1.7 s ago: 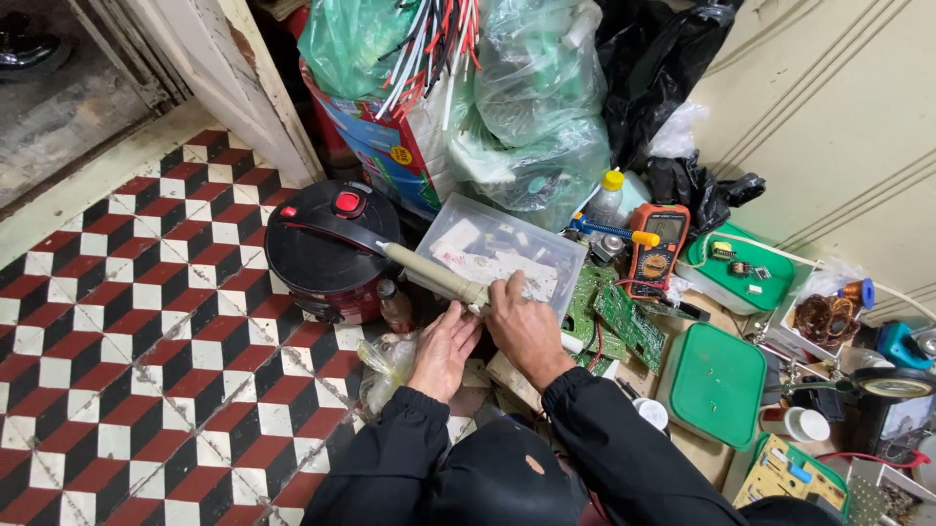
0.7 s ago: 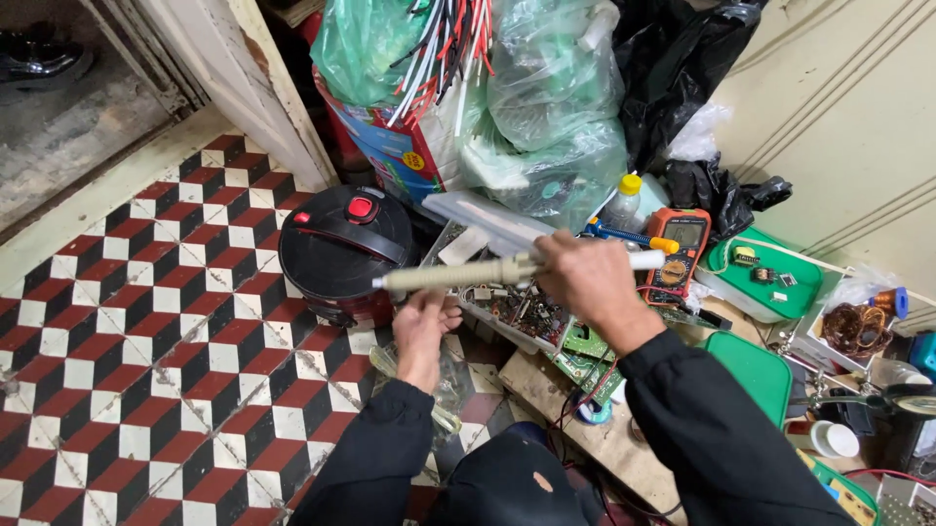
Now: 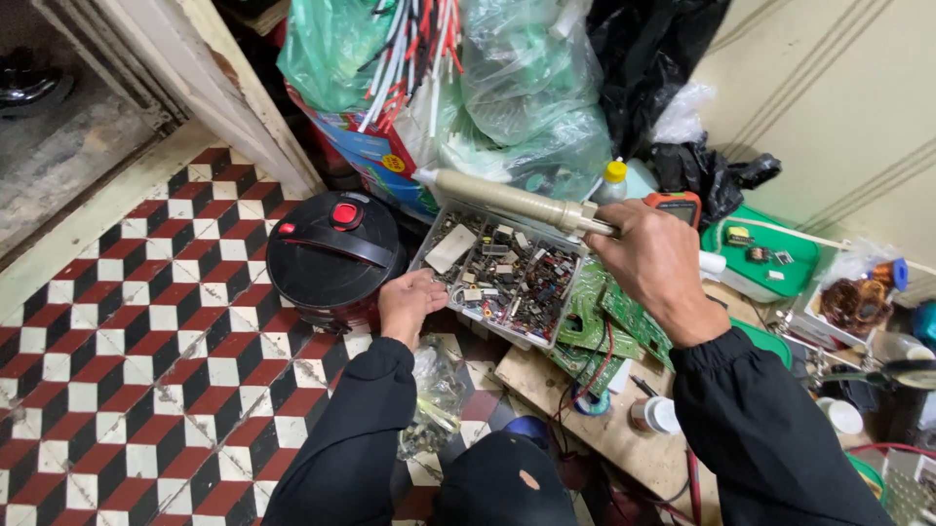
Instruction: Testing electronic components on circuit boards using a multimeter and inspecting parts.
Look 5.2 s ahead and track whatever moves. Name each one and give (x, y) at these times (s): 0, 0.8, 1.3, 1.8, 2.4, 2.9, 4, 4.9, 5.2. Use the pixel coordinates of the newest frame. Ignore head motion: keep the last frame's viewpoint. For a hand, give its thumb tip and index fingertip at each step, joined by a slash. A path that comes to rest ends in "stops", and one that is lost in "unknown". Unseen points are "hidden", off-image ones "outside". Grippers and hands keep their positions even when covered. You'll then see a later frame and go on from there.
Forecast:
beige desoldering pump: (553, 212) (581, 217) (571, 223) (584, 224) (572, 231) (561, 242) (558, 250) (568, 252) (550, 274)
translucent plastic parts box lid: (505, 209) (488, 203) (523, 230) (536, 229) (535, 226) (526, 229) (516, 232) (489, 236) (493, 249)
left hand: (425, 279)/(428, 273) (575, 344)/(572, 337) (717, 395)/(718, 378) (730, 391)/(723, 385) (737, 419)/(743, 418) (727, 417)/(732, 418) (714, 410)/(709, 408) (421, 286)/(418, 280) (414, 280)/(414, 273)
right hand: (590, 240)/(592, 222) (599, 263)/(594, 261) (605, 268)/(602, 271) (617, 267)/(613, 265) (608, 275)/(602, 272) (596, 284)/(594, 279) (591, 289)/(594, 282) (577, 286)/(579, 292) (566, 308)/(569, 307)

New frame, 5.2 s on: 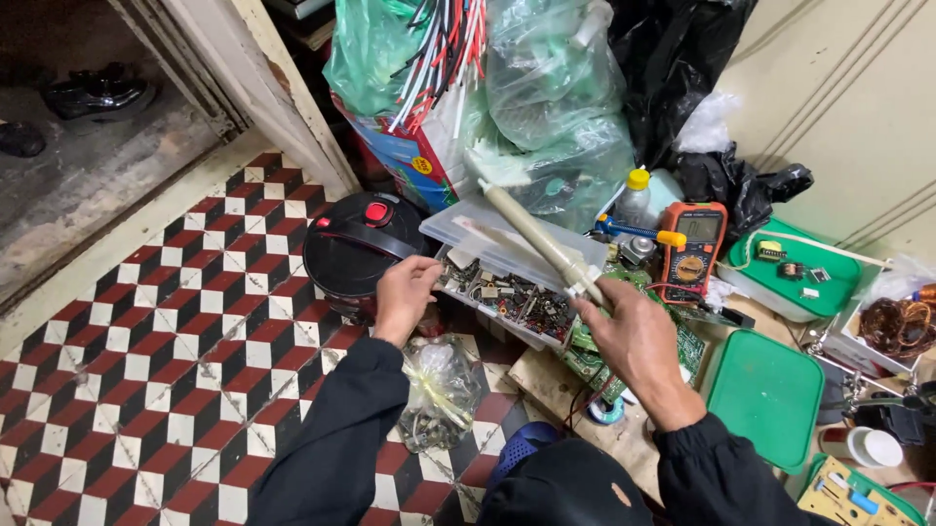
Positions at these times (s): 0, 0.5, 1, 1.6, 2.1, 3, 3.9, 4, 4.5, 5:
beige desoldering pump: (563, 266) (542, 289) (536, 263) (536, 263) (536, 263) (536, 263) (542, 237) (545, 226) (546, 225) (548, 244)
translucent plastic parts box lid: (512, 243) (506, 272) (506, 272) (506, 272) (506, 272) (506, 272) (506, 258) (509, 251) (508, 275) (511, 275)
tiny electronic component: hidden hidden (675, 449) (782, 523) outside (755, 503) hidden hidden hidden hidden
left hand: (438, 273)/(438, 267) (454, 328)/(462, 310) (662, 436)/(672, 417) outside/(785, 513) outside (739, 520)/(754, 497) (450, 304)/(451, 303) (452, 292)/(451, 290) (480, 299)/(470, 316) (495, 291)/(476, 309)
right hand: (579, 300)/(584, 300) (567, 308)/(569, 300) (701, 469)/(679, 447) outside/(772, 521) outside (762, 515)/(733, 496) (541, 312)/(553, 281) (544, 302)/(556, 272) (567, 258)/(581, 232) (583, 278)/(581, 256)

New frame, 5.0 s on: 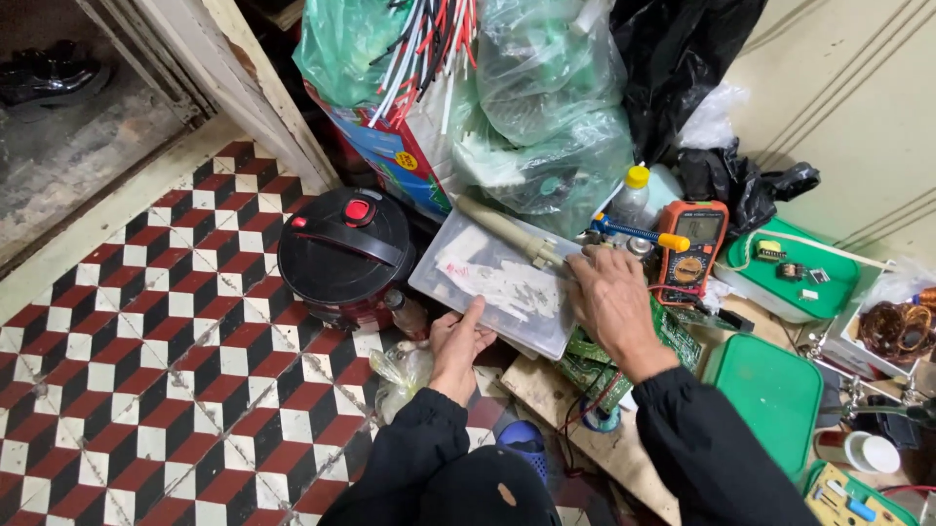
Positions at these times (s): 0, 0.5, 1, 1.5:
left hand: (481, 298)/(462, 314) (464, 312)/(468, 323) (469, 341)/(446, 316) outside/(678, 500)
right hand: (572, 284)/(569, 262) outside outside outside

